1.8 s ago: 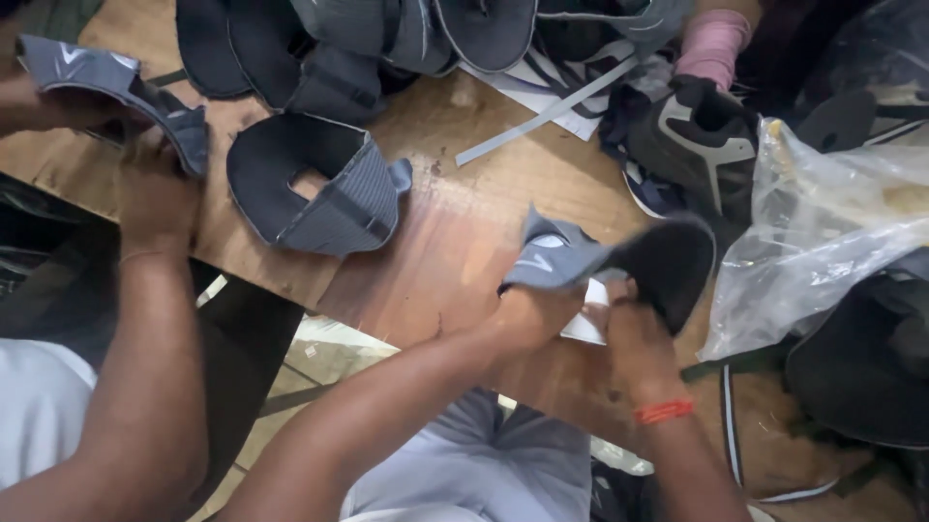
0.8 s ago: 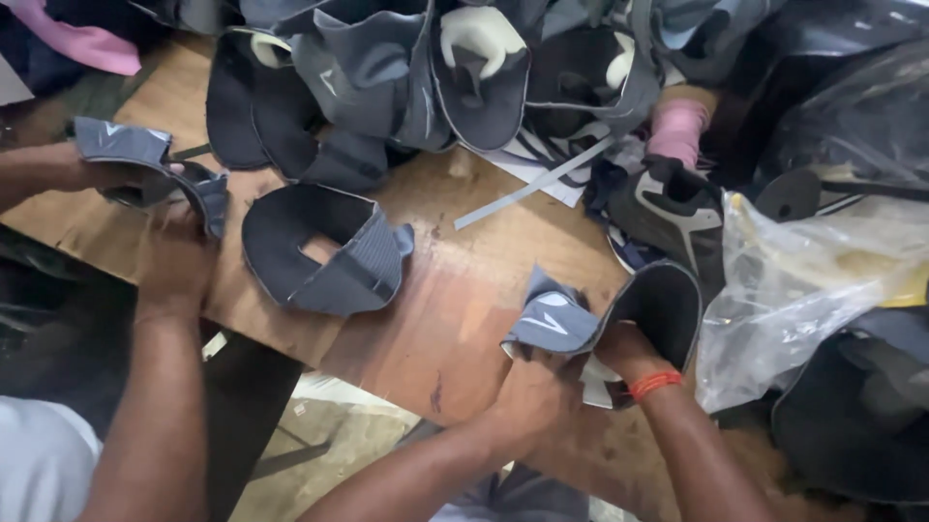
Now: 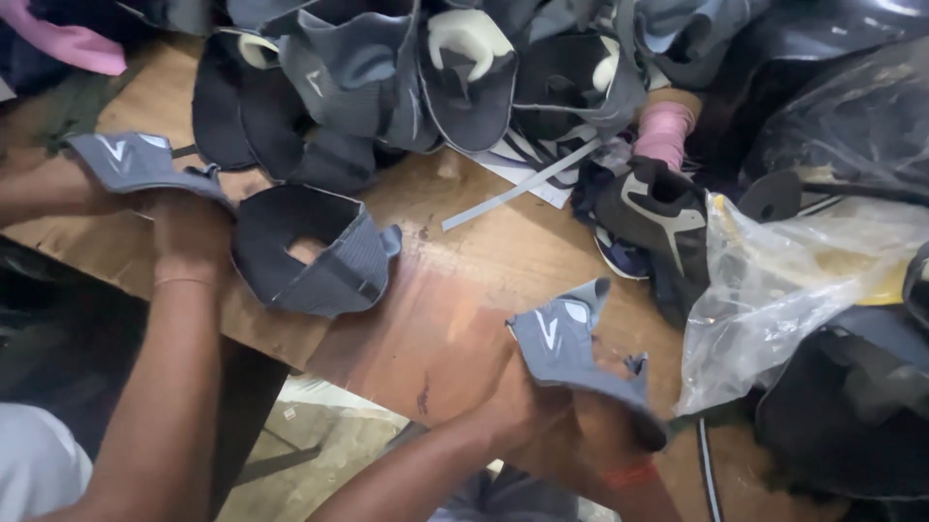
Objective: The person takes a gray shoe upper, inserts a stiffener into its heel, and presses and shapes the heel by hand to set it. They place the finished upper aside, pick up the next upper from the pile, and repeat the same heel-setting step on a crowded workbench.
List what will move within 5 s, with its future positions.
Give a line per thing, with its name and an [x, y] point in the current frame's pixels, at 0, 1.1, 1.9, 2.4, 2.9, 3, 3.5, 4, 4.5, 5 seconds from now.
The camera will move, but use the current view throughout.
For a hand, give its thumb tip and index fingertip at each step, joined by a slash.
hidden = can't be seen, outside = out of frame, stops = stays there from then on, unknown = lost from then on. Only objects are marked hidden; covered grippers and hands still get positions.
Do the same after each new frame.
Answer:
gray shoe upper with white logo: [584, 355] [592, 317] [563, 341] [578, 333] [564, 379] [566, 385] [580, 364] [616, 364] [618, 362] [551, 329]
left hand: [583, 386]/[591, 356] [584, 333]/[593, 321] [551, 371]/[551, 369] [576, 343]/[570, 345] [555, 366]/[549, 355] [550, 374]/[553, 354] [579, 396]/[594, 383] [613, 382]/[649, 365] [622, 431]/[613, 431] [564, 352]/[561, 338]
right hand: [574, 370]/[576, 363] [561, 401]/[563, 363] [556, 392]/[563, 387] [572, 383]/[574, 352] [585, 412]/[570, 360] [586, 409]/[568, 363] [567, 386]/[573, 352] [613, 403]/[617, 392] [577, 394]/[595, 365] [577, 368]/[580, 350]

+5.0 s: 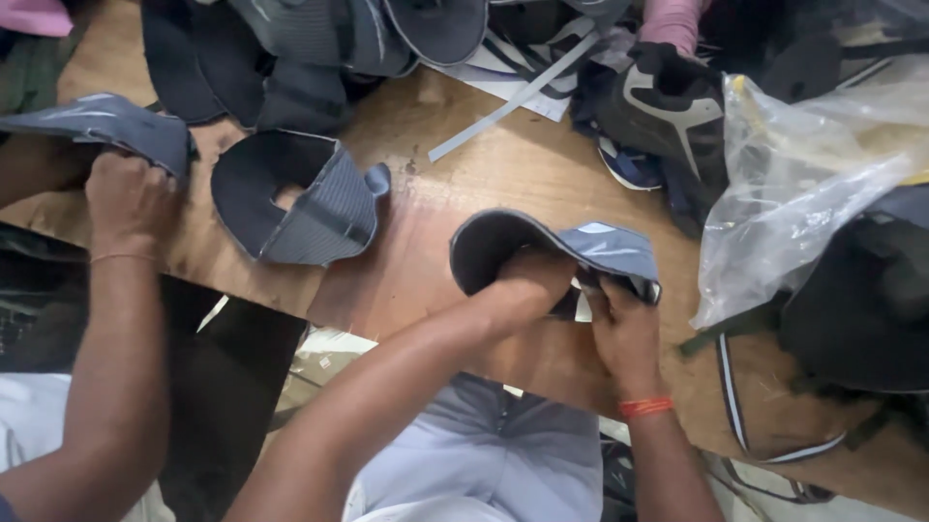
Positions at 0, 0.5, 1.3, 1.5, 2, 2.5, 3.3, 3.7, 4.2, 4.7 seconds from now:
gray shoe upper with white logo: [559, 254] [553, 279] [563, 272] [549, 282] [544, 279] [544, 267] [559, 280] [540, 269] [516, 256] [589, 283]
left hand: [575, 276]/[572, 263] [554, 294]/[566, 265] [567, 273]/[576, 249] [551, 291]/[561, 260] [529, 312]/[539, 264] [518, 302]/[539, 271] [550, 349]/[558, 325] [566, 362]/[565, 337] [556, 323]/[568, 281] [573, 307]/[576, 266]
right hand: [588, 292]/[590, 273] [583, 314]/[579, 289] [590, 312]/[586, 292] [572, 329]/[573, 301] [517, 365]/[551, 303] [547, 335]/[568, 286] [561, 317]/[556, 289] [527, 303]/[530, 283] [596, 240]/[594, 216] [526, 348]/[521, 319]

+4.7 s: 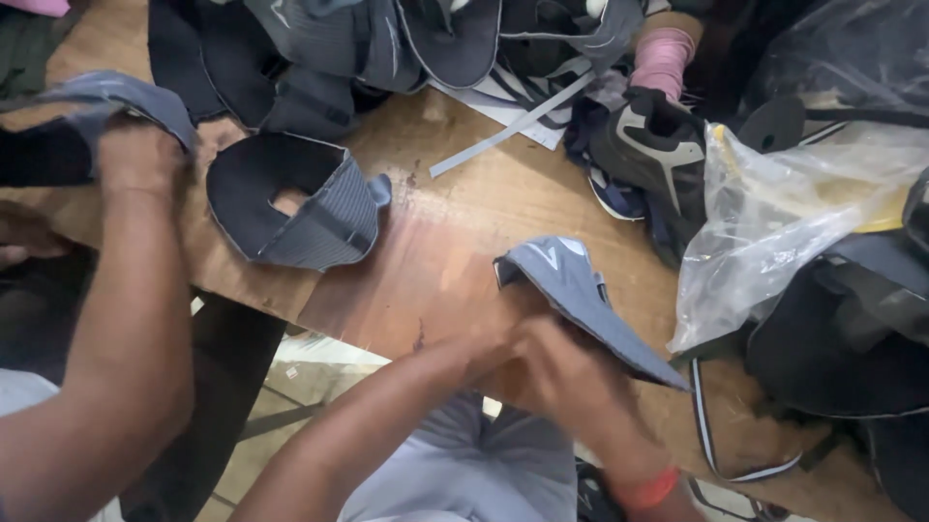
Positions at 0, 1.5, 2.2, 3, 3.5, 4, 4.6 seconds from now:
gray shoe upper with white logo: [578, 302] [598, 296] [598, 296] [599, 316] [591, 327] [605, 316] [577, 337]
left hand: [559, 325]/[563, 286] [548, 299]/[553, 282] [546, 321]/[552, 303] [528, 359]/[537, 337] [567, 381]/[565, 325] [555, 409]/[569, 335] [560, 411]/[556, 368]
right hand: [520, 360]/[515, 332] [563, 290]/[580, 261] [576, 295]/[572, 269] [580, 320]/[580, 294] [564, 382]/[552, 362] [585, 326]/[581, 313] [549, 335]/[548, 309]

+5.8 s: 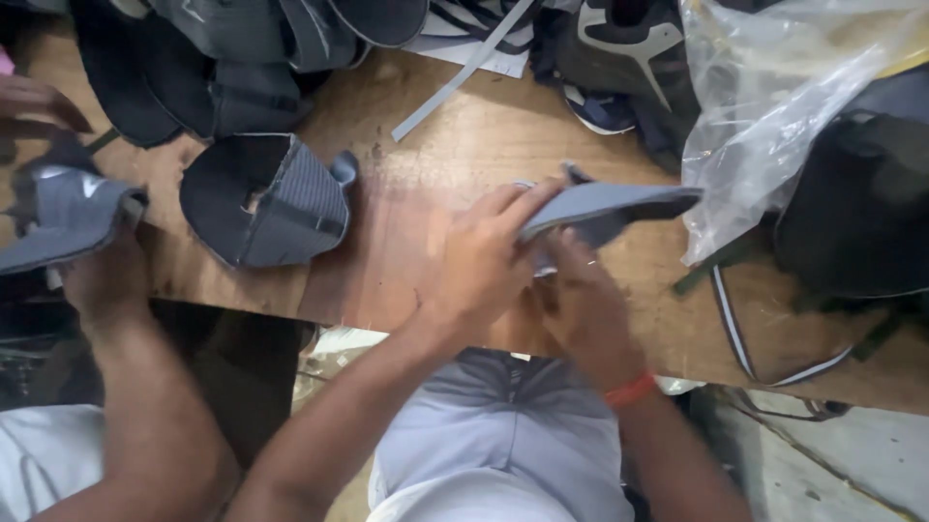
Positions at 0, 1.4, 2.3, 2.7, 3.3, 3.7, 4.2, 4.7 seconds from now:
gray shoe upper with white logo: [595, 215] [555, 226] [579, 270] [582, 292] [609, 273] [590, 309] [565, 235] [542, 239]
left hand: [542, 244]/[548, 185] [496, 261]/[494, 238] [537, 289]/[548, 285] [550, 321]/[568, 330] [469, 350]/[511, 308] [488, 285]/[506, 247] [536, 334]/[558, 287] [539, 284]/[545, 240]
right hand: [536, 286]/[541, 247] [500, 294]/[533, 224] [599, 316]/[606, 330] [657, 318]/[608, 294] [663, 326]/[725, 294] [621, 322]/[628, 296] [628, 260]/[630, 223] [535, 305]/[534, 316]

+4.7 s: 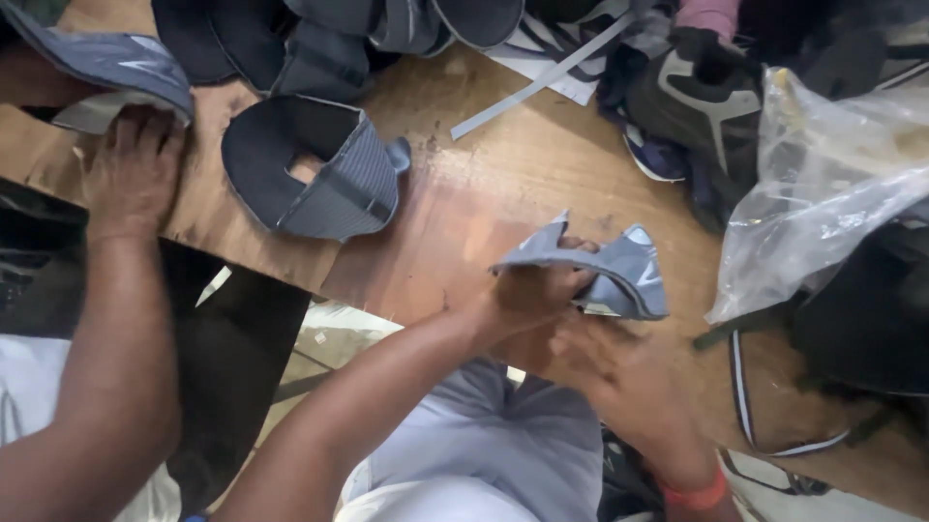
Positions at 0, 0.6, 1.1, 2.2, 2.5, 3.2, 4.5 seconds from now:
gray shoe upper with white logo: [592, 268] [598, 269] [607, 314] [611, 280] [615, 285] [606, 289] [636, 292]
left hand: [580, 312]/[596, 270] [576, 328]/[606, 261] [575, 322]/[597, 298] [556, 349]/[568, 329] [565, 355]/[585, 342] [593, 306]/[618, 284] [562, 345]/[577, 321]
right hand: [585, 333]/[578, 342] [610, 308]/[608, 270] [613, 329]/[601, 276] [619, 309]/[625, 281] [631, 336]/[637, 326] [609, 345]/[601, 305] [574, 312]/[581, 285]

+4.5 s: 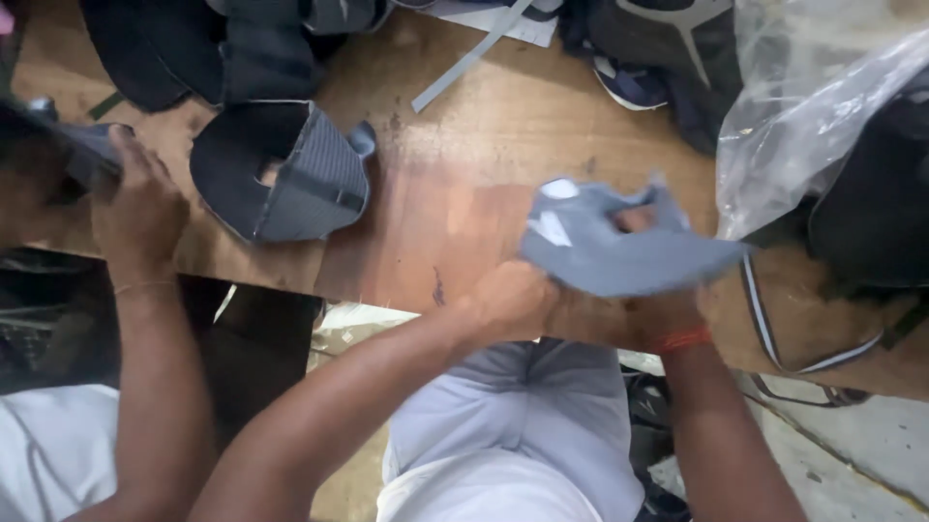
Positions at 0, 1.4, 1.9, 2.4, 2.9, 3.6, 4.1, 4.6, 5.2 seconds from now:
gray shoe upper with white logo: [621, 244] [583, 193] [566, 192] [639, 300] [656, 285] hidden hidden hidden hidden
gray shoe upper with ribbed heel: hidden hidden hidden outside outside outside outside outside [451, 261]
left hand: [551, 311]/[563, 284] [518, 205]/[516, 178] [514, 174]/[514, 145] [608, 406]/[619, 322] [625, 434]/[619, 370] [822, 368]/[870, 355] outside unknown
right hand: [563, 275]/[566, 246] [571, 248]/[567, 228] [527, 284]/[525, 236] [750, 307]/[700, 265] [697, 387]/[666, 363] [540, 295]/[547, 288] [563, 311]/[566, 304] [560, 305]/[568, 297] [568, 258]/[598, 243]

